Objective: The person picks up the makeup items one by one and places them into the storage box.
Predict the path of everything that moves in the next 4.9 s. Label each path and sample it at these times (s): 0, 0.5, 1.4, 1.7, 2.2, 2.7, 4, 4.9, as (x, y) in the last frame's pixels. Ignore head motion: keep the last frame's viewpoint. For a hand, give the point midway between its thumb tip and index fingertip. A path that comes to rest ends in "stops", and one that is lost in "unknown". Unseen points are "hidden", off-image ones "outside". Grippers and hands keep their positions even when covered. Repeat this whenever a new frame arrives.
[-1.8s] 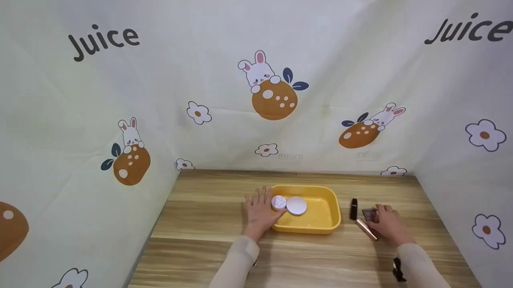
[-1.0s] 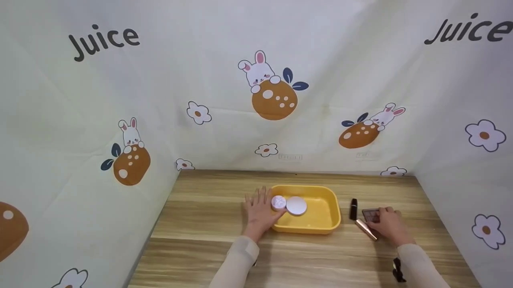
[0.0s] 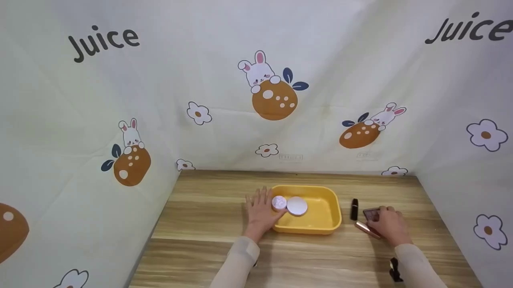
square eyeshadow palette: (374, 214) (373, 212) (366, 202) (362, 199) (355, 195) (347, 194) (326, 196) (317, 203)
right hand: (372, 220) (373, 216) (364, 205) (360, 202) (354, 199) (346, 196) (324, 197) (314, 204)

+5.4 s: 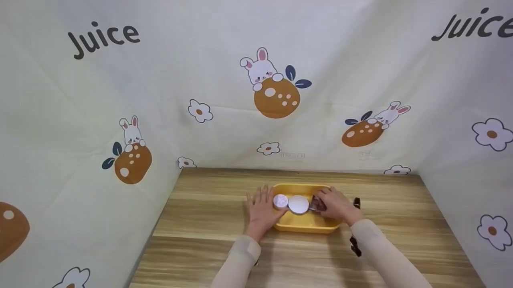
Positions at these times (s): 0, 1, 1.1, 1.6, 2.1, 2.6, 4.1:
right hand: (314, 206) (314, 209) (313, 209) (312, 208) (316, 203) (328, 194) (351, 204)

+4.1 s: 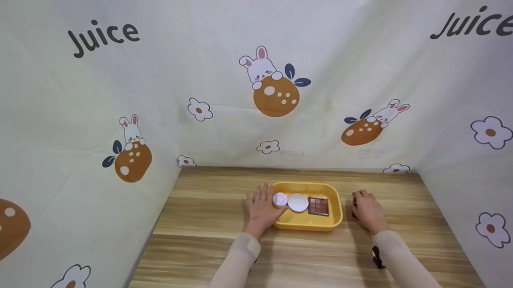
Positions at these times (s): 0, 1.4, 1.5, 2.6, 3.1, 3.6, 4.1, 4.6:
black lipstick: (354, 204) (354, 204) (354, 203) (351, 195) (345, 191) (337, 191) (330, 191) (326, 192)
right hand: (351, 202) (352, 207) (352, 206) (349, 197) (343, 193) (334, 191) (327, 191) (324, 193)

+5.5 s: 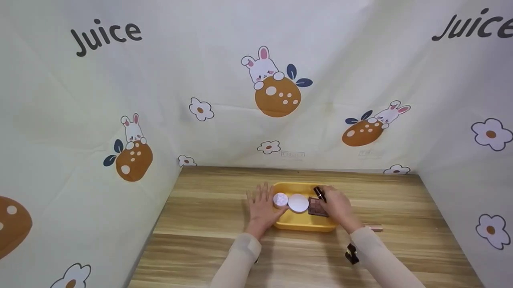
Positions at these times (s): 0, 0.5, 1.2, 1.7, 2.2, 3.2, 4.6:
black lipstick: (320, 194) (315, 198) (303, 201) (298, 204) (293, 208) (291, 214) (292, 216)
right hand: (316, 197) (309, 199) (300, 203) (293, 208) (290, 214) (289, 219) (290, 218)

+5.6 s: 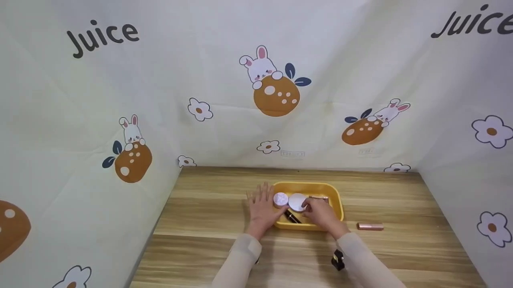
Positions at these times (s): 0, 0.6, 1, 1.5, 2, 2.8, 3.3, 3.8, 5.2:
right hand: (299, 214) (308, 210) (317, 205) (329, 202) (342, 205) (360, 218) (362, 225) (365, 229) (369, 228)

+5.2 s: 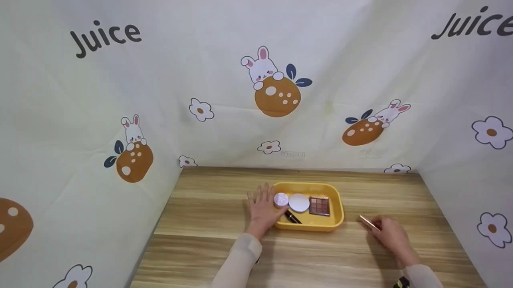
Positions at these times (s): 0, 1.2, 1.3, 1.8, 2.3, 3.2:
rose gold lipstick tube: (370, 224) (361, 204) (358, 202) (334, 199) (313, 204) (302, 210)
right hand: (370, 228) (360, 205) (356, 203) (332, 198) (310, 202) (295, 214)

